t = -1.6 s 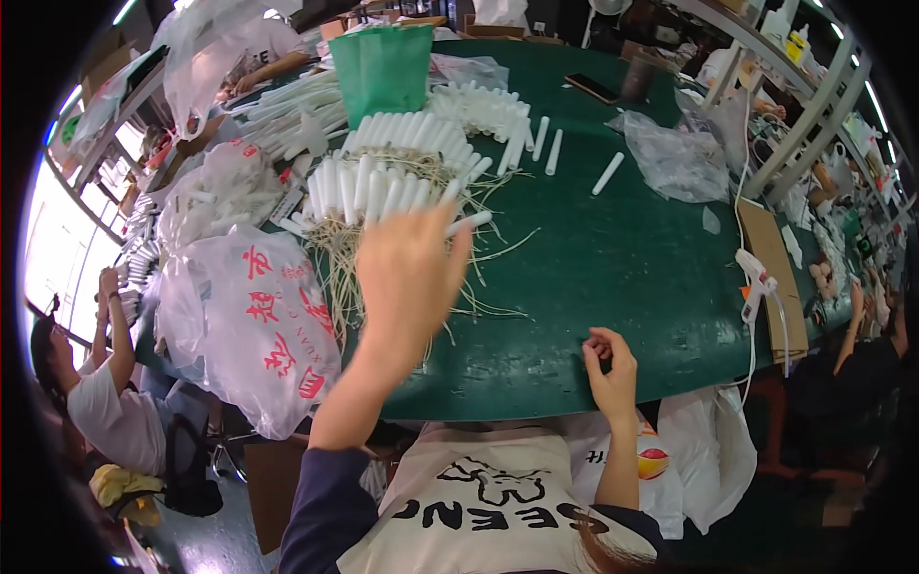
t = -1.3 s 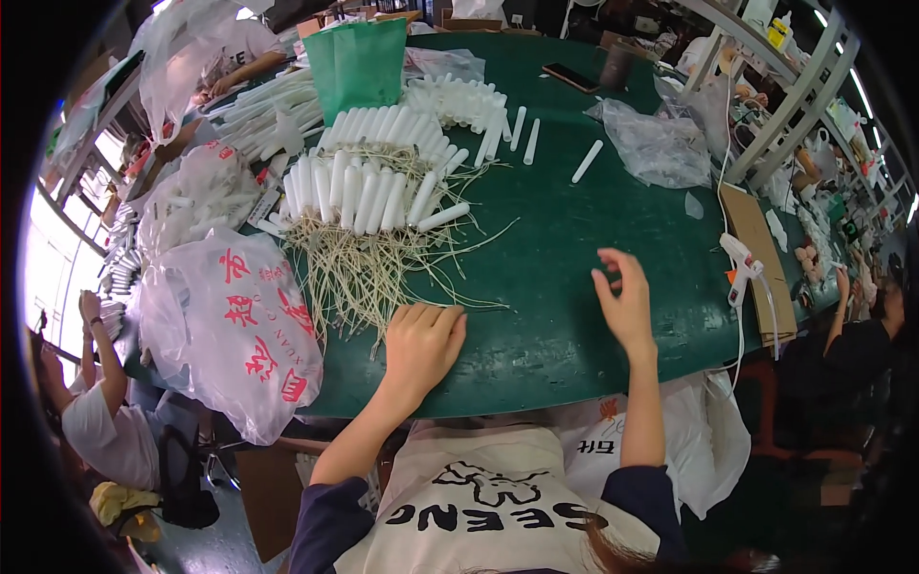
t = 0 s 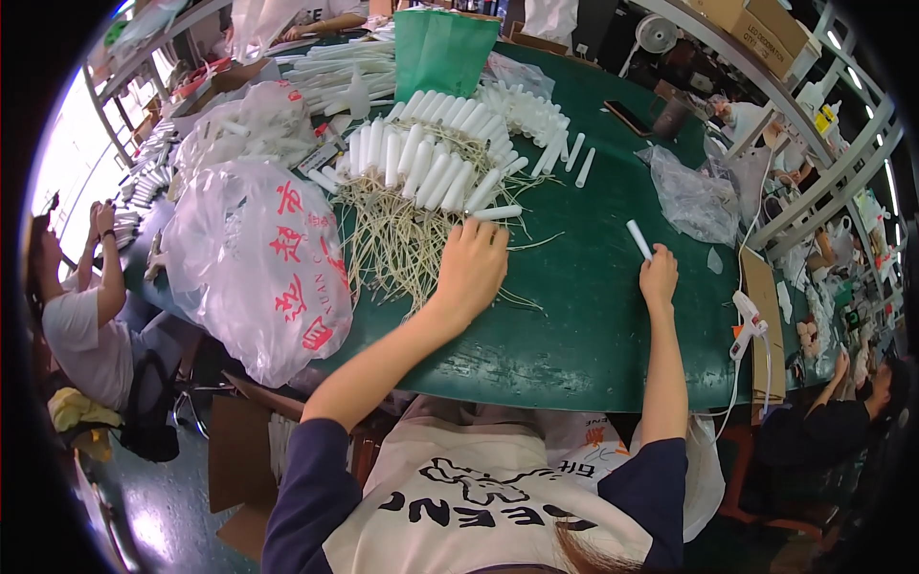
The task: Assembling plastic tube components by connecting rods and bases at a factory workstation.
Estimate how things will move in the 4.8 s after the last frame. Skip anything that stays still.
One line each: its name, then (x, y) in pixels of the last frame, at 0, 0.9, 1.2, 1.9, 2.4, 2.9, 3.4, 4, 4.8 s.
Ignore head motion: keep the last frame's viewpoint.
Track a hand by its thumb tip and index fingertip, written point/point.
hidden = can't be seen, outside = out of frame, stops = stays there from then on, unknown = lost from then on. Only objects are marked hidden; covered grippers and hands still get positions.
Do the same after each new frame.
long white plastic tube: (640, 241) (644, 297) (637, 302) (653, 329) (643, 350) (704, 361) (698, 380) (661, 373) (638, 369)
white plastic base with wire: (497, 212) (465, 170) (452, 177) (543, 294) (510, 347) (507, 345) (508, 347) (493, 350) hidden
left hand: (504, 254)/(505, 243) (481, 194)/(454, 182) (467, 203)/(446, 199) (539, 312)/(534, 282) (513, 358)/(521, 336) (594, 357)/(595, 350) (589, 333)/(592, 325) (583, 340)/(588, 321) (549, 336)/(548, 330)
right hand: (649, 259)/(657, 246) (621, 295)/(622, 307) (612, 299)/(615, 313) (591, 359)/(627, 351) (610, 369)/(629, 371) (654, 363)/(666, 366) (671, 383)/(676, 376) (625, 373)/(638, 366) (591, 365)/(603, 354)

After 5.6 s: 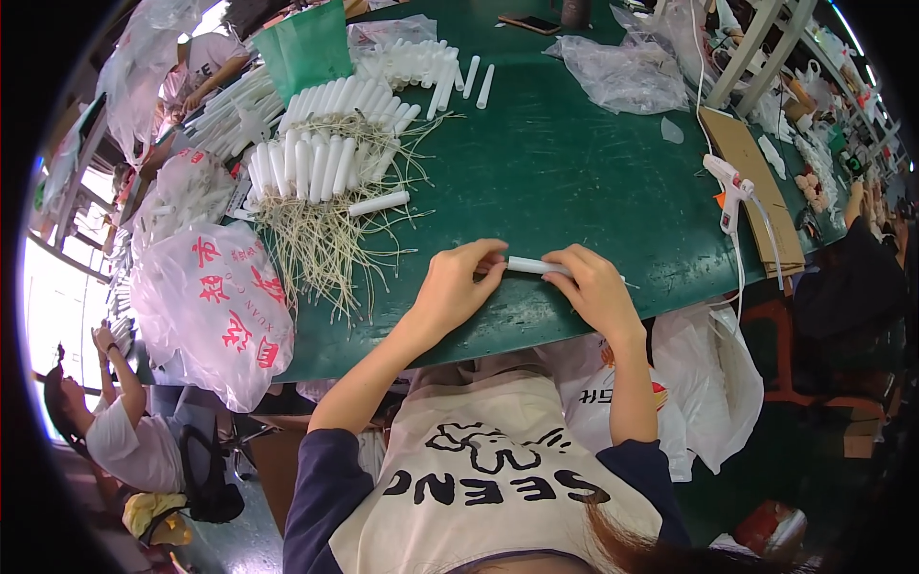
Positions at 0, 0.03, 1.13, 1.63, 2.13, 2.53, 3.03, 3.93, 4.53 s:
white plastic base with wire: (378, 204) (378, 204) (378, 204) (378, 204) (378, 204) (385, 210) (285, 141) (454, 268) (452, 273)
left hand: (499, 268)/(502, 252) (499, 269)/(503, 248) (505, 293)/(506, 254) (462, 312)/(467, 285) (460, 280)/(456, 250) (388, 212)/(389, 200) (312, 150)/(302, 149) (454, 271)/(455, 247) (485, 123)/(484, 103)
right hand: (551, 275)/(551, 261) (550, 275)/(551, 261) (554, 272)/(553, 260) (559, 271)/(555, 262) (557, 284)/(555, 262) (556, 269)/(559, 242) (555, 265)/(559, 247) (569, 227)/(570, 219) (584, 242)/(570, 230)

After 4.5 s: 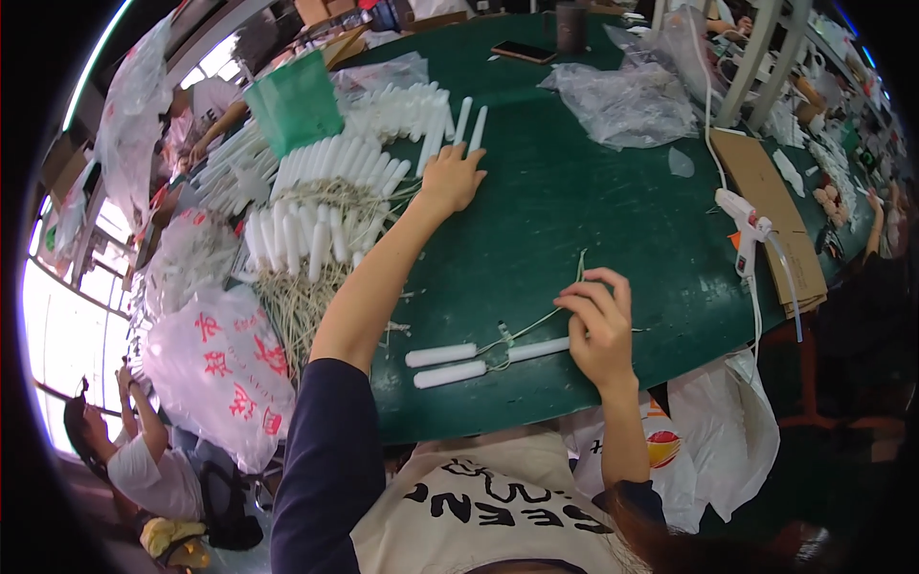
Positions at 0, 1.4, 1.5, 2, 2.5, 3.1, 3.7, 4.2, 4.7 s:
long white plastic tube: (477, 131) (678, 326) (678, 323) (685, 310) (686, 309) (651, 340) (633, 340) (604, 346) (588, 333)
left hand: (481, 175)/(480, 151) (580, 299)/(583, 289) (580, 300)/(583, 289) (582, 308)/(588, 298) (580, 309)/(585, 300) (511, 318)/(522, 295) (513, 330)/(515, 321) (503, 315)/(506, 301) (493, 307)/(492, 301)
right hand: (583, 313)/(566, 303) (654, 313)/(658, 292) (653, 311)/(656, 290) (658, 302)/(660, 278) (655, 304)/(652, 282) (617, 330)/(617, 308) (581, 331)/(607, 311) (556, 333)/(578, 318) (541, 328)/(549, 314)

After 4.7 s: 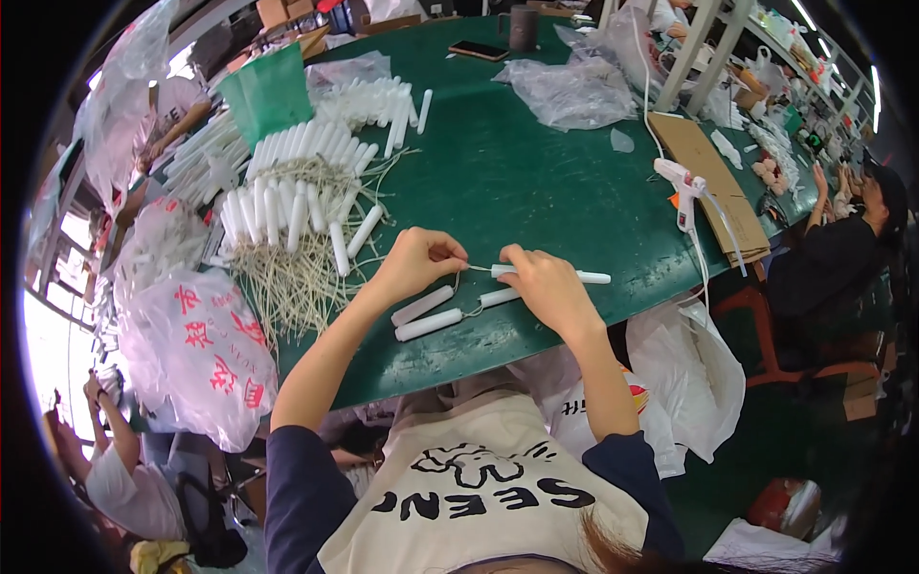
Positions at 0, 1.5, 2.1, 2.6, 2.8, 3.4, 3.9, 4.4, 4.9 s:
long white plastic tube: (550, 274) (537, 274) (540, 277) (539, 272) (540, 275) (528, 275) (528, 277) (528, 263) (530, 269)
left hand: (461, 264)/(460, 260) (450, 269)/(447, 258) (452, 271)/(448, 259) (452, 275)/(449, 262) (451, 271)/(447, 260) (450, 274)/(438, 264) (450, 271)/(437, 262) (449, 267)/(452, 256) (453, 267)/(451, 257)
right hand: (507, 278)/(513, 265) (492, 277)/(503, 265) (495, 281)/(500, 266) (497, 272)/(499, 260) (497, 278)/(499, 262) (488, 278)/(495, 267) (485, 276)/(491, 265) (490, 272)/(486, 259) (489, 275)/(492, 264)

